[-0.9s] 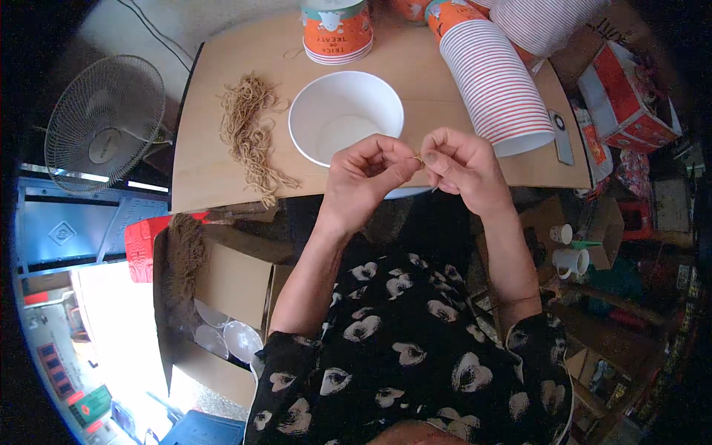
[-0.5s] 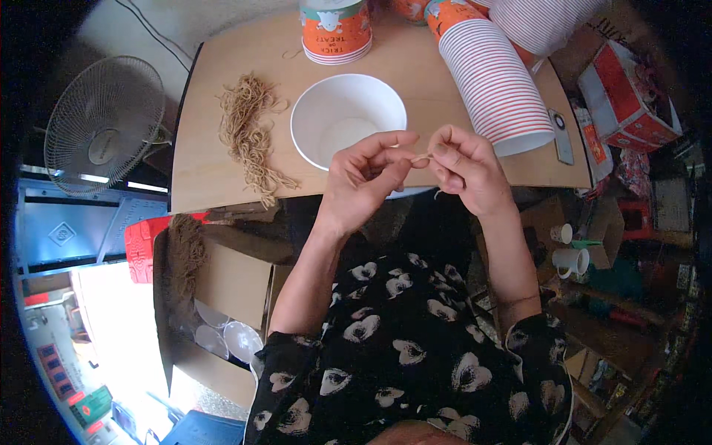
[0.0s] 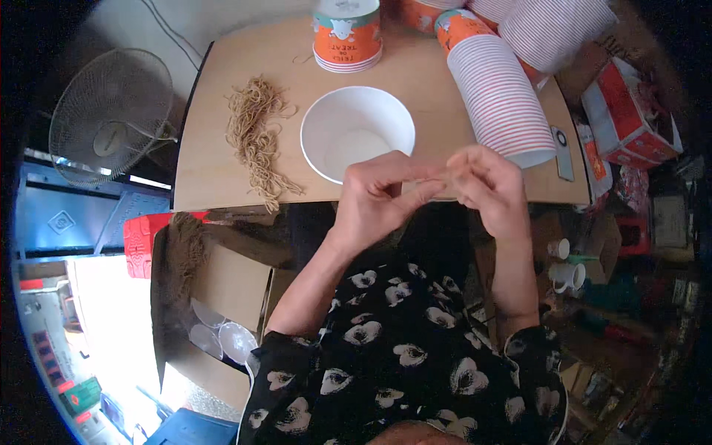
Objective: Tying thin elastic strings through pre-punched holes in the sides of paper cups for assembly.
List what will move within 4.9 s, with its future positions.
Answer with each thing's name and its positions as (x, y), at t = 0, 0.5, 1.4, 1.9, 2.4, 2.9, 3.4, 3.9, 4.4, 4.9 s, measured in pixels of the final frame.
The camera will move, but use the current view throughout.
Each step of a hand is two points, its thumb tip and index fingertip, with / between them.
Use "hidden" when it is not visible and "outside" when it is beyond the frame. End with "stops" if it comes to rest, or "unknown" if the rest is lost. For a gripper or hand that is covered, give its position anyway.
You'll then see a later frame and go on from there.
orange paper cup with white interior: (357, 131) (361, 135) (351, 104) (351, 104) (351, 104) (351, 104) (351, 104) (345, 130) (349, 145) (353, 144)
thin tan string: (443, 178) (478, 196) (465, 108) (436, 172) (399, 209) (395, 218) (380, 98) (395, 128) stops
left hand: (431, 185)/(432, 174) (406, 189)/(411, 179) (409, 152)/(406, 131) (411, 215)/(413, 212) (396, 224)/(398, 214) (379, 220)/(380, 216) (303, 124)/(305, 114) (321, 138)/(320, 129) (334, 144)/(332, 135) (340, 143)/(338, 134)
right hand: (459, 171)/(455, 170) (549, 210)/(543, 219) (517, 142)/(505, 145) (471, 159)/(464, 155) (406, 214)/(406, 208) (411, 220)/(413, 220) (380, 137)/(378, 123) (397, 152)/(402, 144) (370, 155)/(378, 154) (374, 148)/(379, 146)

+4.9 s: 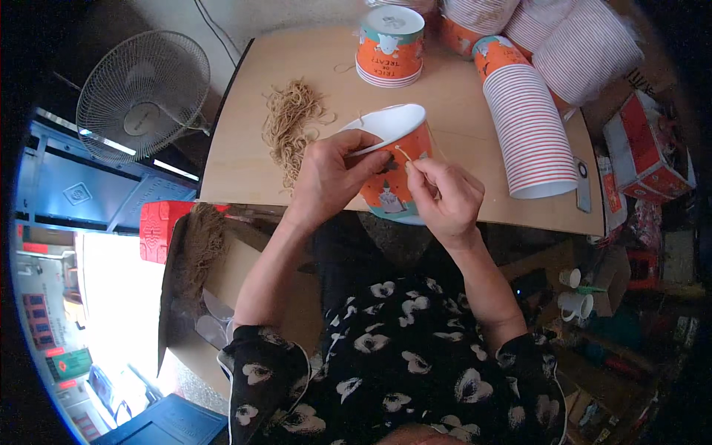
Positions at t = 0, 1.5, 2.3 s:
orange paper cup with white interior: (394, 159) (407, 150) (405, 156)
thin tan string: (436, 149) (379, 156) (402, 156)
left hand: (382, 157)/(380, 148) (398, 165)/(399, 155) (402, 154)/(409, 162)
right hand: (414, 165)/(420, 164) (397, 159)/(390, 146) (420, 163)/(413, 141)

